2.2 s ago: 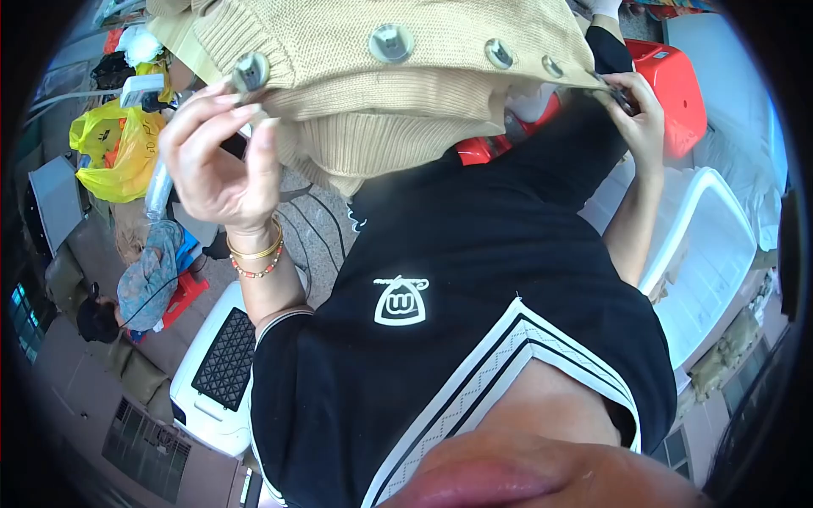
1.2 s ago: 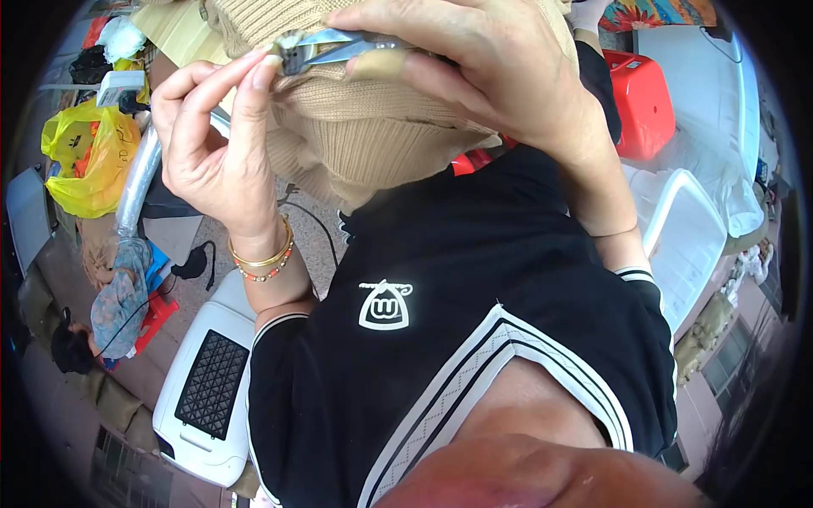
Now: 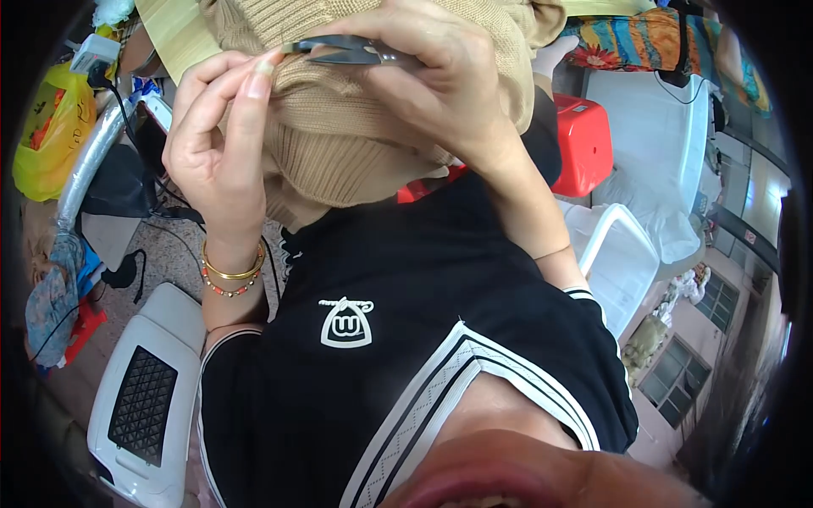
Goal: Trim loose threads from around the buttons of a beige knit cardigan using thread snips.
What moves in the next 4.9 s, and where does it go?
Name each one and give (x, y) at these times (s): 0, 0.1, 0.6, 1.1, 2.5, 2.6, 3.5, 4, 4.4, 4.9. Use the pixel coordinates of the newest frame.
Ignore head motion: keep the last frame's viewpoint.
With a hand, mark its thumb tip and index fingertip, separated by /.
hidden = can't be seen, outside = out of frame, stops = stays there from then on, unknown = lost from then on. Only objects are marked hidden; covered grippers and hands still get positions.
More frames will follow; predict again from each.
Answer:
beige knit cardigan: (349, 102) (348, 101) (349, 102) (363, 99) (371, 94) (365, 101) (349, 100) (376, 109) (424, 110) (411, 122)
metal thread snips: (366, 52) (370, 49) (368, 43) (372, 29) (400, 28) (378, 53) (345, 36) (406, 39) (444, 84) (473, 123)
left hand: (262, 75)/(269, 49) (274, 78)/(270, 51) (288, 73)/(275, 53) (287, 66)/(282, 54) (283, 57)/(271, 51) (277, 57)/(267, 50) (276, 55)/(264, 52) (232, 69)/(224, 64) (375, 118)/(352, 94) (351, 90)/(359, 78)
right hand: (344, 66)/(325, 34) (344, 66)/(328, 37) (349, 56)/(333, 31) (350, 42)/(335, 20) (391, 50)/outside (394, 64)/(374, 13) (382, 51)/(383, 30) (418, 51)/(413, 17) (515, 87)/(534, 52) (452, 129)/(480, 100)

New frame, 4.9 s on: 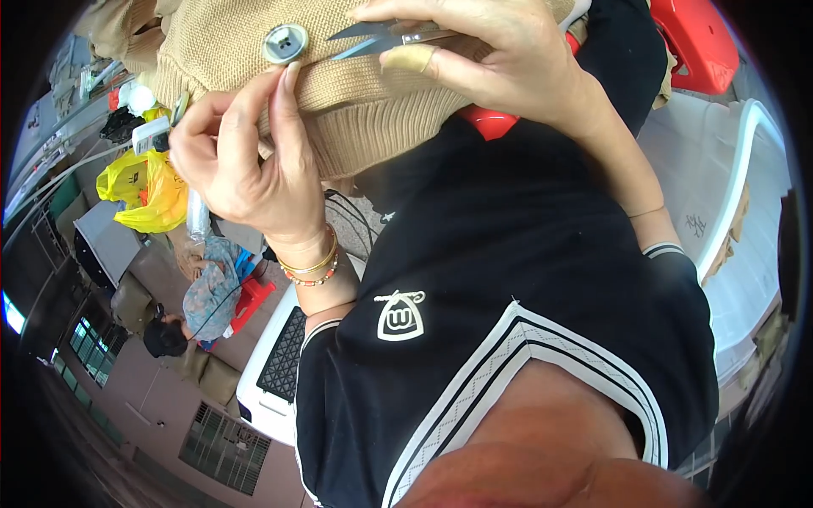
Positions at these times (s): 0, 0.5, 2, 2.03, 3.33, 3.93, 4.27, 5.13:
beige knit cardigan: (343, 76) (344, 70) (337, 87) (337, 84) (353, 64) (333, 80) (351, 83) (336, 106)
metal thread snips: (396, 36) (405, 23) (359, 41) (357, 37) hidden (429, 35) (439, 33) (338, 41)
left hand: (290, 79)/(274, 73) (262, 89)/(243, 84) (268, 58)/(250, 56) (263, 58)/(245, 56) (218, 98)/(215, 75) (212, 110)/(177, 104) (312, 64)/(302, 33) (249, 70)/(235, 62)
right hand: (390, 56)/(359, 12) (398, 36)/outside (372, 57)/(327, 13) (374, 49)/(329, 9) (474, 0)/outside (425, 59)/(391, 8) (439, 60)/(402, 3) (368, 51)/(318, 11)

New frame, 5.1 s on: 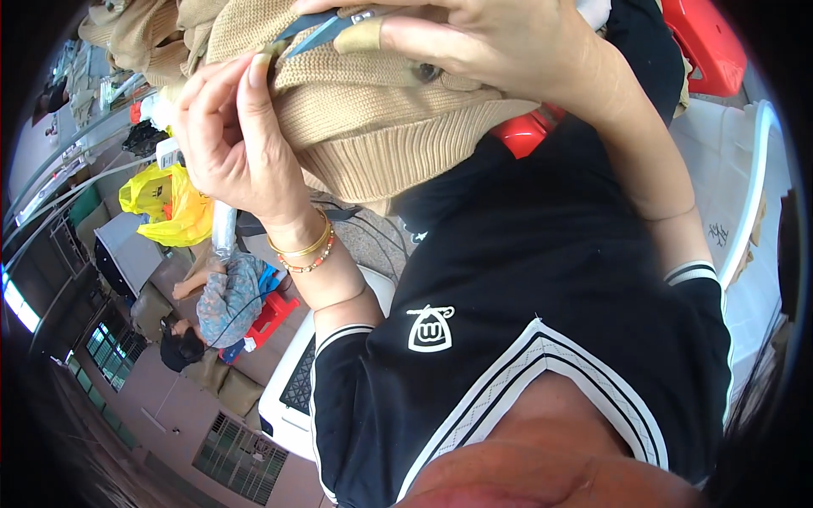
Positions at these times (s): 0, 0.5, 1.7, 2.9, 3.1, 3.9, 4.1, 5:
beige knit cardigan: (343, 91) (352, 121) (387, 106) (353, 99) (350, 105) (370, 111) (373, 92) (391, 103)
metal thread snips: (340, 23) (340, 70) (417, 53) (344, 45) (339, 49) (362, 15) (400, 17) (424, 44)
left hand: (257, 62)/(243, 54) (267, 90)/(259, 85) (242, 87)/(220, 70) (302, 89)/(266, 69) (306, 94)/(269, 69) (317, 94)/(313, 61) (323, 73)/(316, 56) (326, 100)/(320, 78)
right hand: (370, 32)/outside (379, 74)/(323, 42) (431, 68)/(388, 30) (364, 47)/(302, 38) (362, 44)/(299, 45) (365, 36)/outside (406, 38)/outside (428, 57)/(392, 8)

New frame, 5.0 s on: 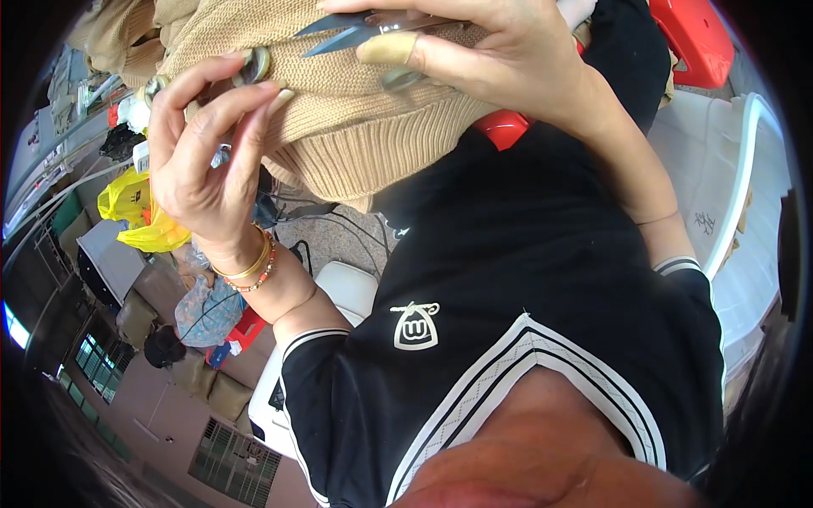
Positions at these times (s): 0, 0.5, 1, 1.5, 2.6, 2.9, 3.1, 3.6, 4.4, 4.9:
beige knit cardigan: (340, 95) (319, 93) (308, 83) (309, 88) (313, 78) (303, 80) (293, 82) stops
metal thread snips: (371, 25) (327, 33) (301, 9) (298, 4) (300, 0) (280, 9) (272, 13) (283, 19) (272, 28) (270, 25)
left hand: (275, 98)/(265, 74) (223, 53)/(202, 56) (204, 56)/(189, 59) (242, 62)/(202, 45) (238, 87)/(216, 58) (240, 76)/(226, 44) (227, 76)/(219, 49) (220, 82)/(219, 54) stops
right hand: (377, 41)/outside (351, 36)/(297, 2) (329, 13)/outside (312, 18)/outside (340, 1)/outside (324, 10)/outside (315, 11)/outside (323, 10)/outside (301, 14)/(250, 1) (301, 22)/(267, 11)

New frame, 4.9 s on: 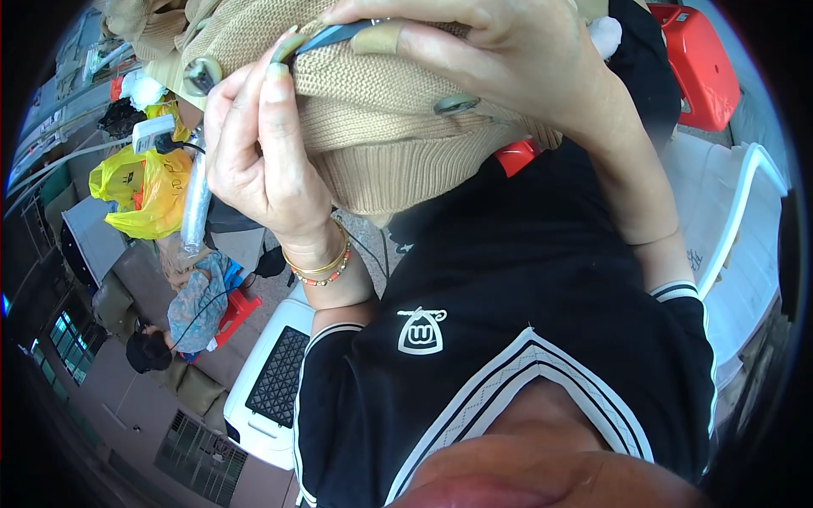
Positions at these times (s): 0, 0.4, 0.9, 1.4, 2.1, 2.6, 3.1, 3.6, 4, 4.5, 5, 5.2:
beige knit cardigan: (362, 99) (362, 101) (371, 105) (382, 93) (415, 96) (402, 96) (402, 98) (403, 95) (400, 92) (386, 95) (413, 97) (437, 104)
metal thread snips: (352, 29) (353, 36) (342, 18) (477, 22) (468, 20) (439, 24) (425, 27) (430, 21) (418, 18) (419, 8) (487, 49) (476, 24)
left hand: (271, 75)/(277, 49) (272, 72)/(278, 50) (238, 62)/(245, 43) (200, 22)/(188, 10) (337, 40)/(338, 15) (320, 37)/(323, 20) (321, 37)/(326, 15) (321, 35)/(324, 15) (320, 30)/(323, 14) (278, 9)/(276, 5) (348, 73)/(346, 55) (419, 90)/(431, 48)
right hand: (385, 36)/(351, 13) (401, 30)/(368, 6) (407, 28)/outside (457, 53)/outside (468, 47)/outside (448, 34)/outside (454, 32)/outside (444, 34)/outside (441, 28)/outside (453, 20)/outside (478, 61)/(470, 8) (500, 41)/outside

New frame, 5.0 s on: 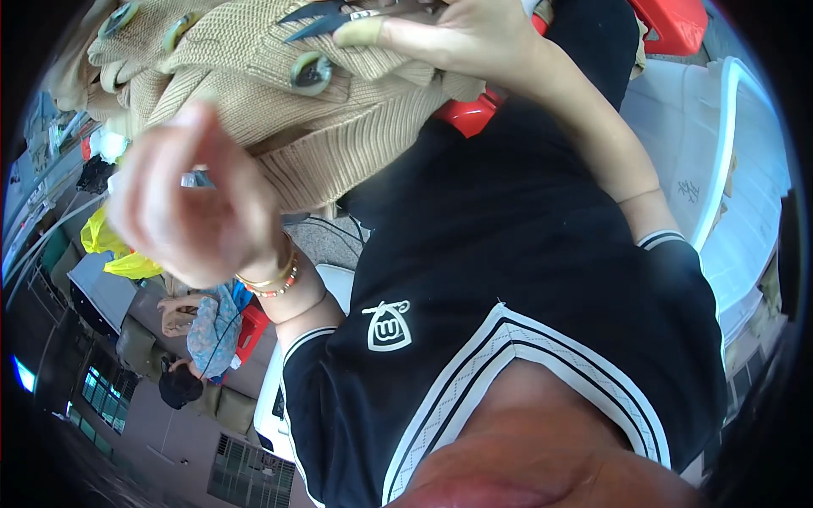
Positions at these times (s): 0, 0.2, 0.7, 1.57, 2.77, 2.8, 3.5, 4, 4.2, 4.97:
beige knit cardigan: (286, 91) (314, 89) (324, 73) (298, 79) (294, 83) (294, 84) (294, 90) (298, 87) (301, 85) (304, 73)
metal thread snips: (346, 17) outside outside (349, 20) (341, 28) (341, 28) (339, 36) (337, 37) (338, 34) (340, 24)
left hand: (216, 96)/(189, 91) (305, 81)/(288, 41) (304, 65)/(288, 24) (252, 68)/(250, 42) (251, 72)/(253, 48) (250, 72)/(252, 48) (256, 71)/(253, 43) (260, 69)/(258, 41) (263, 67)/(260, 40) (265, 54)/(269, 33)
right hand: (343, 32)/outside (360, 3)/outside outside (364, 31)/outside (345, 42)/(324, 4) (345, 42)/(323, 4) (351, 47)/(317, 10) (358, 45)/(328, 7) (359, 43)/(335, 7) (375, 19)/outside

